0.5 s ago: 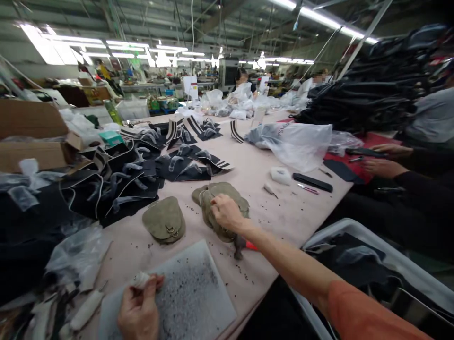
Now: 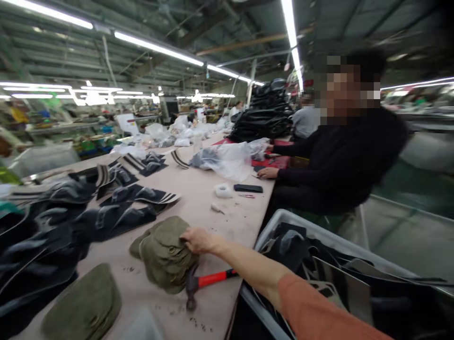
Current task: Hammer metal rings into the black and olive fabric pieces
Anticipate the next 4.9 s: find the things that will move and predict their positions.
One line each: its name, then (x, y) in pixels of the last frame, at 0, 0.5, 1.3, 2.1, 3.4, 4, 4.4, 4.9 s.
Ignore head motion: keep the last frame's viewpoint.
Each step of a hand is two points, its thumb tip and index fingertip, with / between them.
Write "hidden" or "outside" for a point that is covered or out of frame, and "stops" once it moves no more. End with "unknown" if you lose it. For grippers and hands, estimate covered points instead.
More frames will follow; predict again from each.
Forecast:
claw hammer with red and black handle: (216, 278) (216, 278) (216, 278) (216, 278) (215, 287) (226, 328) (160, 310) (159, 329)
olive fabric piece: (169, 238) (173, 240) outside outside outside stops
right hand: (191, 243)/(186, 241) (186, 232)/(184, 234) outside outside (210, 291)/(210, 281) (225, 331)/outside (166, 320)/(178, 318) (163, 328)/(178, 320)

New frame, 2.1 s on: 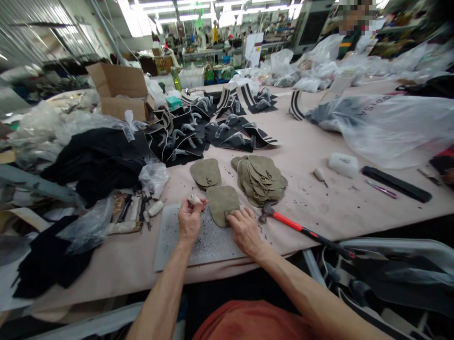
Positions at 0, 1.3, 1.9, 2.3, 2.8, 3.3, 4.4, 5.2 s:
claw hammer with red and black handle: (293, 225) (284, 217) (287, 242) (264, 192) (257, 202) (264, 198) (300, 226) (300, 226)
white-wrapped punch tool: (194, 200) (225, 201) (226, 204) (227, 205) (227, 208) (228, 206) (226, 205) (201, 195)
left hand: (203, 200)/(200, 200) (230, 206)/(229, 205) (230, 209)/(231, 209) (230, 210)/(232, 208) (230, 211)/(231, 209) (231, 211)/(232, 209) (232, 208)/(230, 206) (210, 195)/(201, 198)
right hand: (233, 222)/(227, 222) (279, 216)/(280, 212) (284, 243)/(284, 249) (265, 200)/(269, 207) (258, 203)/(266, 208) (263, 204)/(270, 209) (237, 217)/(234, 209) (234, 206)/(238, 200)

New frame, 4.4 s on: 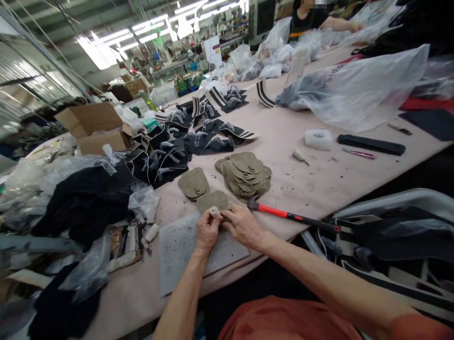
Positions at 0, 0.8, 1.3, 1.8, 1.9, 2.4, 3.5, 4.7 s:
white-wrapped punch tool: (215, 212) (187, 210) (182, 227) (183, 226) (179, 227) (184, 223) (183, 224) (205, 206)
olive fabric piece: (213, 203) (215, 211) (216, 207) (196, 181) stops
olive fabric piece: hidden hidden hidden hidden hidden (242, 162) (214, 200) (220, 209)
left hand: (221, 214)/(220, 212) (195, 208)/(189, 213) (190, 224)/(187, 230) (190, 223)/(188, 228) (190, 223)/(188, 227) (190, 221)/(188, 223) (191, 222)/(190, 226) (211, 208)/(208, 203)
right hand: (229, 221)/(224, 214) (225, 211)/(228, 203) (216, 196)/(218, 197) (198, 176)/(198, 175) (204, 178)/(203, 178) (258, 171)/(249, 167) (224, 212)/(223, 216) (231, 233)/(222, 229)

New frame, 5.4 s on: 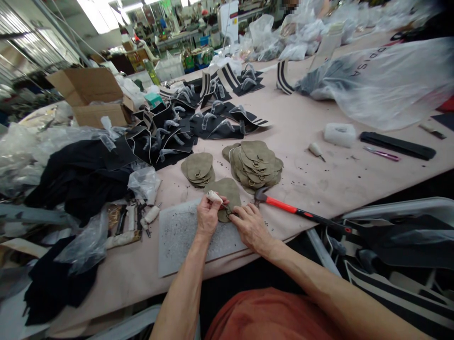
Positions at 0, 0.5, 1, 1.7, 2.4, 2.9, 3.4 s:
claw hammer with red and black handle: (287, 208) (287, 208) (288, 215) (258, 198) (267, 183) (282, 206) (290, 208)
white-wrapped punch tool: (215, 196) (218, 197) (224, 200) stops
left hand: (222, 198)/(217, 196) (225, 200)/(223, 201) (229, 205)/(229, 204) (229, 207)/(229, 207) (230, 208)/(230, 206) (230, 208)/(229, 205) (230, 207)/(229, 200)
right hand: (237, 221)/(229, 219) (239, 222)/(230, 216) (289, 220)/(293, 222) (260, 203)/(269, 207) (267, 190)/(273, 198) (286, 208)/(294, 220) (232, 207)/(235, 205)

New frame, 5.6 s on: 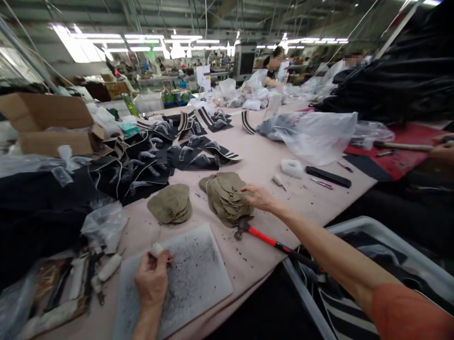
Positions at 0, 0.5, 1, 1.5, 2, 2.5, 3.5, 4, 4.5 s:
claw hammer with red and black handle: (268, 240) (268, 240) (268, 240) (268, 240) (268, 240) (268, 240) (268, 240) (267, 248) (227, 219)
white-wrapped punch tool: (157, 251) (156, 251) (157, 253) (158, 254) (158, 254) (187, 239) (196, 235) (196, 239) (197, 239)
olive fabric piece: (231, 186) (229, 183) (229, 187) (194, 240) (193, 240) (199, 232) (199, 229) (194, 232) (194, 232)
left hand: (166, 251)/(162, 254) (167, 249)/(162, 253) (168, 250)/(162, 253) (168, 253)/(163, 255) (167, 254)/(164, 256) (194, 241)/(188, 234) (201, 238)/(199, 237) (200, 244)/(201, 242) (201, 244)/(201, 243)
right hand: (245, 196)/(239, 192) (237, 194)/(235, 195) (241, 181)/(237, 178) (203, 264)/(199, 265) (213, 259)/(205, 258) (215, 267)/(201, 256) (220, 263)/(210, 253) (267, 256)/(271, 258) (227, 235)/(234, 239)

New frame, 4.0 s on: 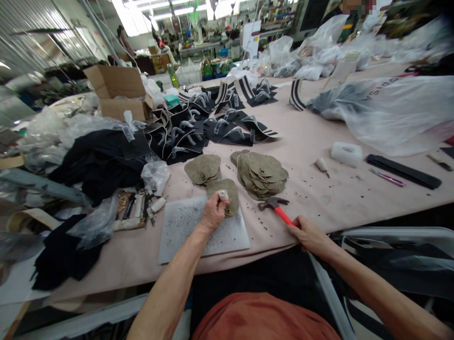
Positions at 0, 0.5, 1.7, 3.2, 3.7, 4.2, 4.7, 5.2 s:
claw hammer with red and black handle: (289, 221) (257, 181) (268, 203) (285, 220) stops
white-wrapped punch tool: (223, 195) (224, 196) (223, 197) (188, 205) stops
olive fabric piece: (223, 190) (223, 190) (223, 190) (222, 196) (223, 203) (224, 211) (224, 146) (200, 166)
left hand: (227, 200)/(227, 199) (227, 201)/(227, 200) (226, 202)/(227, 200) (195, 205)/(190, 208) stops
right hand: (288, 227)/(292, 230) (255, 192)/(260, 198) (267, 206)/(273, 217) (232, 209)/(228, 212) (237, 212)/(236, 203) (232, 222)/(231, 214) (229, 149)/(228, 154) (200, 177)/(201, 175)

